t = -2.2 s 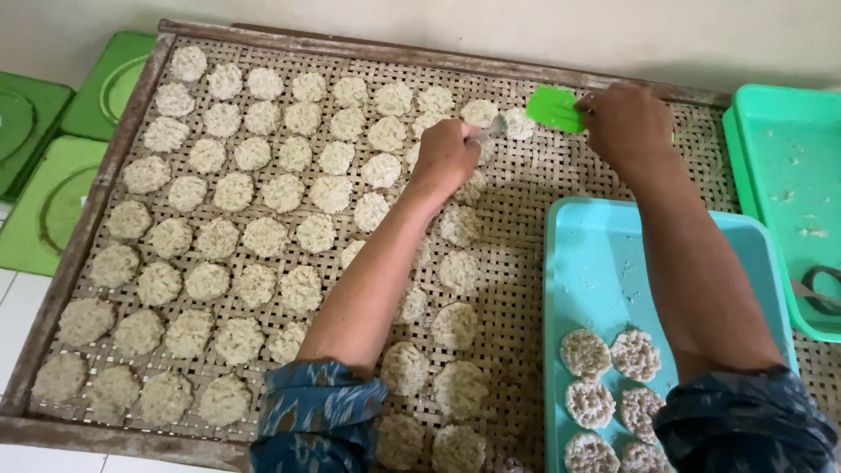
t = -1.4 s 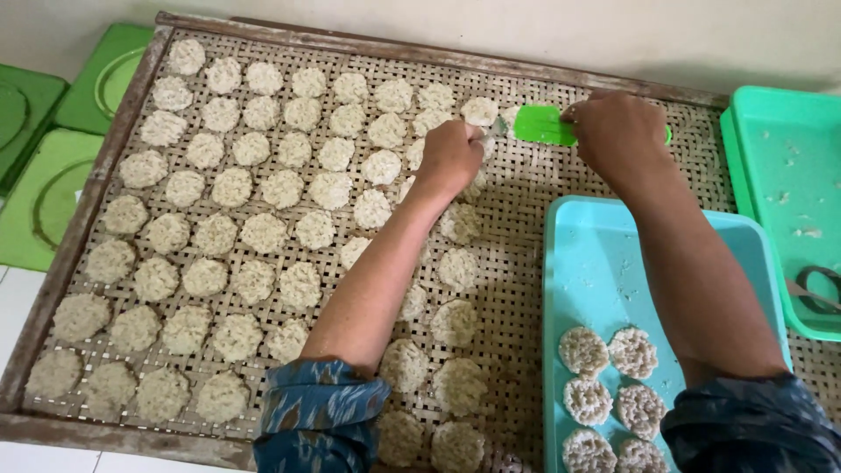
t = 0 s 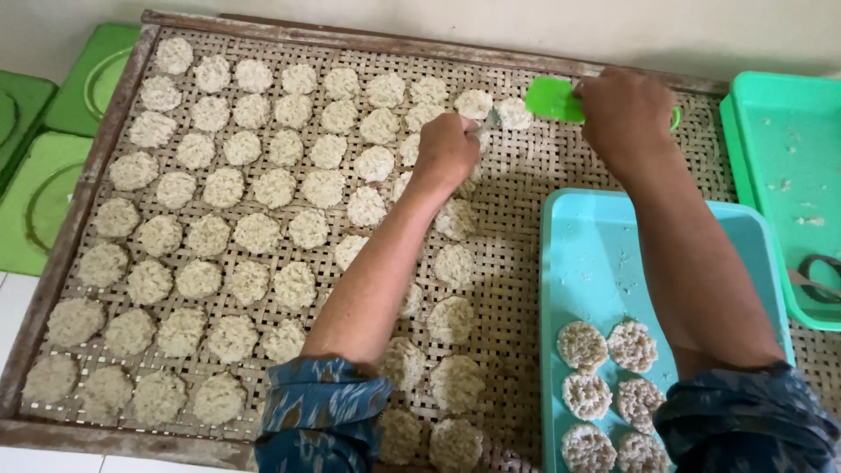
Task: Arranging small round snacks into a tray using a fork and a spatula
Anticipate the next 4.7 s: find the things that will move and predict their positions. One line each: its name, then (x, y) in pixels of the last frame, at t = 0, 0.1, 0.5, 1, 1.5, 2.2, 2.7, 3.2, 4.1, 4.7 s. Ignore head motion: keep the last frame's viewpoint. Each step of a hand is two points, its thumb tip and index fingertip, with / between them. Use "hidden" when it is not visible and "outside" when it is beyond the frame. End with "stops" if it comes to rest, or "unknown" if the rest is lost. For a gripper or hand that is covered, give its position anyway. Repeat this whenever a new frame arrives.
green plastic spatula: (573, 102) (563, 98) (665, 128) (746, 361) (715, 337) (696, 340) (718, 350) (705, 343) (718, 372) (687, 361)
metal fork: (482, 125) (485, 125) (517, 136) (586, 375) (592, 410) (566, 394) (562, 397) (569, 399) (575, 408) (584, 406)
left hand: (473, 142)/(481, 134) (475, 143)/(483, 132) (494, 165)/(506, 144) (567, 413)/(577, 376) (585, 450)/(578, 393) (555, 451)/(535, 382) (549, 443)/(541, 388) (557, 444)/(550, 390) (566, 449)/(559, 390) (569, 431)/(574, 380)
right hand: (602, 108)/(588, 97) (595, 97)/(582, 94) (697, 139)/(692, 116) (768, 393)/(765, 359) (744, 359)/(733, 338) (753, 356)/(726, 337) (747, 371)/(735, 345) (742, 366)/(730, 339) (772, 409)/(736, 362) (731, 395)/(711, 374)

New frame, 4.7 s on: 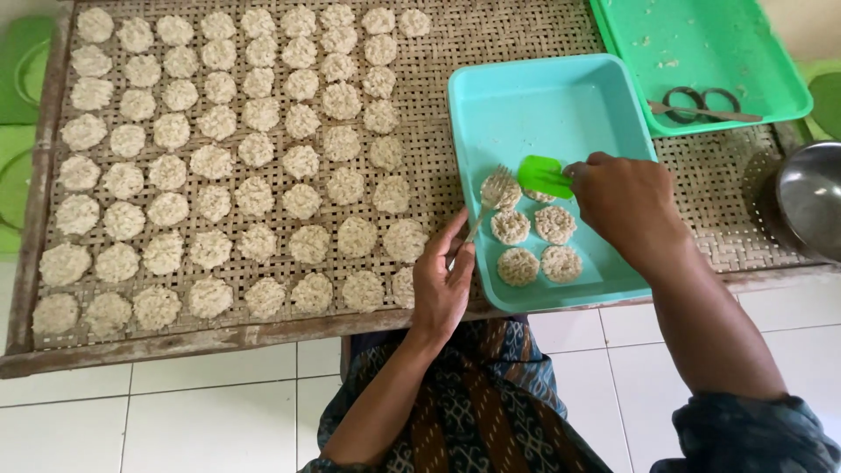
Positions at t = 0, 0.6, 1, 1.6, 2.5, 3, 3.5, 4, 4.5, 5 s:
green plastic spatula: (562, 180) (597, 198) (606, 192) (611, 165) (584, 185) (583, 169) (578, 169) (614, 172) (614, 171) (615, 180)
right hand: (595, 195)/(581, 186) (622, 203)/(612, 192) (631, 200)/(622, 186) (633, 176)/(627, 159) (609, 188)/(600, 176) (614, 180)/(599, 162) (604, 176)/(597, 164) (639, 177)/(635, 165) (643, 175)/(633, 166) (647, 175)/(632, 169)

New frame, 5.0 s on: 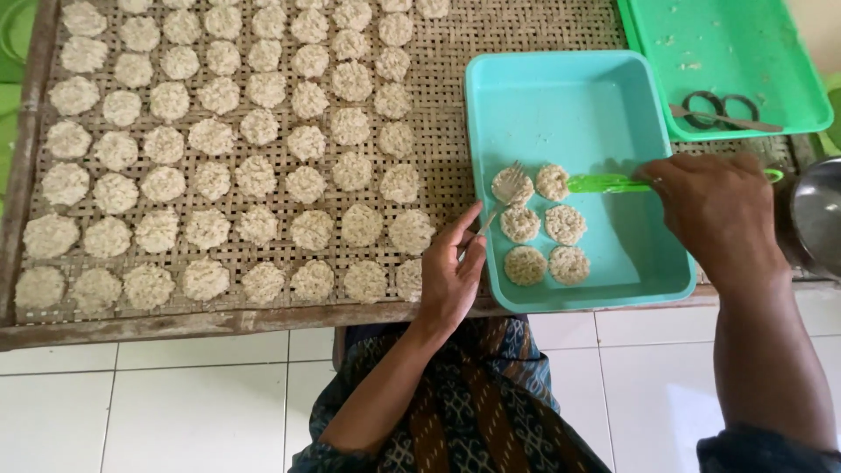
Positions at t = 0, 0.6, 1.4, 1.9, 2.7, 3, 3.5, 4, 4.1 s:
green plastic spatula: (631, 183) (622, 169) (609, 181) (618, 165) (603, 162) (616, 168) (608, 174) (633, 178) (613, 182)
right hand: (664, 180)/(650, 173) (647, 167)/(642, 161) (635, 184)/(625, 174) (643, 168)/(635, 159) (628, 164)/(621, 156) (642, 172)/(635, 161) (627, 174)/(622, 167) (663, 182)/(659, 172) (640, 189)/(633, 179)

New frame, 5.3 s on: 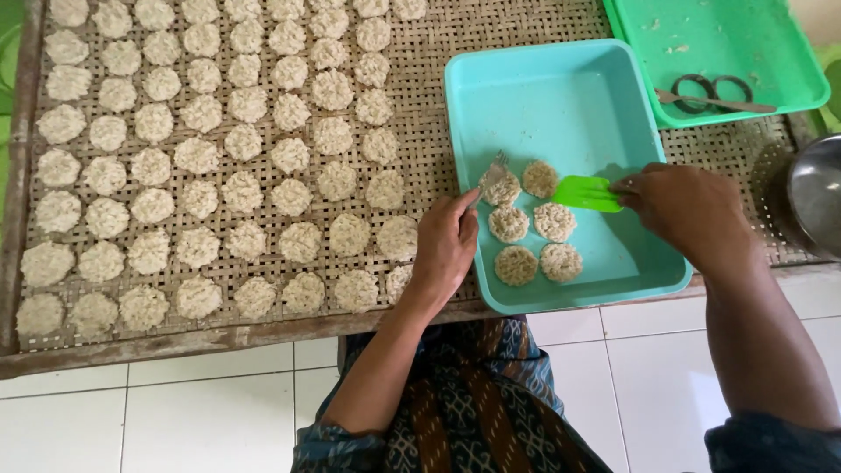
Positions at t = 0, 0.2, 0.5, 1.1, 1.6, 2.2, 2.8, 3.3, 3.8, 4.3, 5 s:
green plastic spatula: (606, 196) (604, 195) (622, 191) (585, 191) (604, 179) (583, 182) (528, 47) (446, 12) outside outside (452, 0)
metal fork: (480, 193) (483, 191) (493, 186) (496, 174) (497, 175) (499, 175) (382, 77) (355, 29) (396, 36) (390, 36) (372, 37)
round rice snack: (540, 179) (540, 179) (540, 179) (537, 172) (546, 165) (536, 168) (468, 34) (395, 29) stops
left hand: (476, 216)/(478, 192) (480, 216)/(483, 192) (484, 219)/(490, 192) (483, 207)/(491, 181) (484, 202)/(490, 178) (485, 206)/(492, 182) (372, 104)/(383, 86) (355, 53)/(366, 47) (394, 47)/(406, 54) (388, 53)/(398, 39) (369, 55)/(378, 43)
right hand: (634, 204)/(626, 192) (636, 205)/(624, 193) (647, 195)/(652, 192) (606, 196)/(615, 191) (623, 190)/(617, 173) (600, 186)/(598, 181) (556, 58)/(543, 36) (458, 1)/outside outside outside outside

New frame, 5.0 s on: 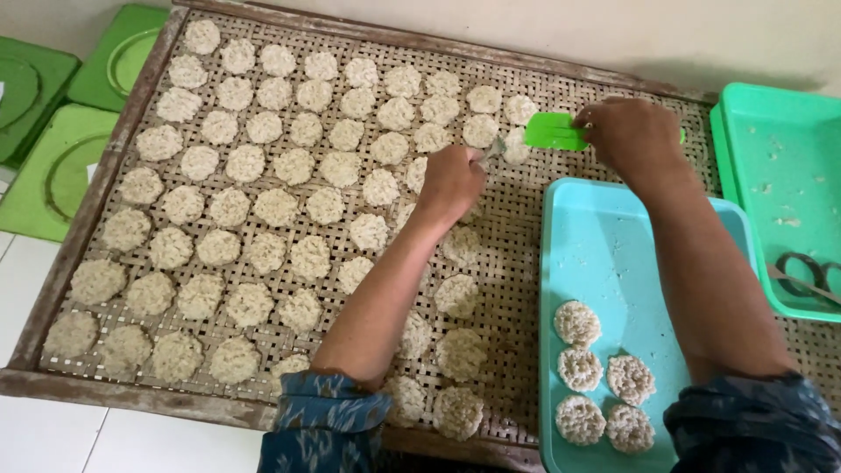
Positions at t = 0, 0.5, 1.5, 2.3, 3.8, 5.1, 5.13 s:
green plastic spatula: (573, 131) (573, 116) (556, 123) (563, 133) (560, 134) (576, 127) (578, 120)
metal fork: (488, 155) (490, 175) (485, 163) (491, 150) (494, 149) (487, 144) (486, 144)
left hand: (481, 173)/(490, 159) (474, 194)/(490, 182) (471, 180)/(481, 168) (481, 172)/(488, 161) (490, 165)/(495, 179) (473, 160)/(485, 158) (474, 163)/(486, 159)
right hand: (597, 135)/(590, 128) (605, 113)/(579, 103) (577, 120)/(563, 116) (600, 137)/(572, 127) (585, 137)/(565, 124) (600, 128)/(584, 120) (597, 126)/(583, 118)

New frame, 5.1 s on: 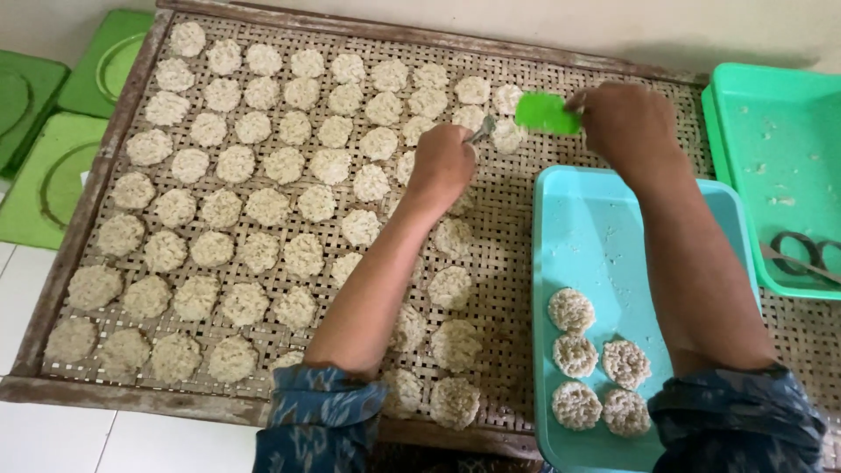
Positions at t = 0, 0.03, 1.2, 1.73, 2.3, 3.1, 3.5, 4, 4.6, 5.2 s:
green plastic spatula: (566, 116) (567, 108) (568, 127) (545, 119) (545, 120) (560, 114) (562, 120) (553, 121) (579, 121) (726, 372)
metal fork: (477, 135) (477, 135) (485, 134) (467, 144) (461, 144) (482, 160) (482, 158) (484, 158) (480, 157) (549, 337)
left hand: (464, 151)/(476, 149) (465, 154)/(477, 150) (475, 152)/(483, 154) (460, 159)/(475, 151) (455, 162)/(467, 172) (474, 176)/(483, 184) (474, 180)/(475, 194) (476, 172)/(476, 187) (471, 173)/(481, 178) (536, 363)/(545, 336)
right hand: (590, 116)/(574, 108) (587, 114)/(573, 106) (585, 134)/(583, 123) (576, 113)/(580, 127) (571, 124)/(581, 127) (596, 108)/(571, 99) (588, 117)/(573, 106) (577, 120)/(562, 108) (609, 120)/(597, 111) (752, 403)/(740, 362)

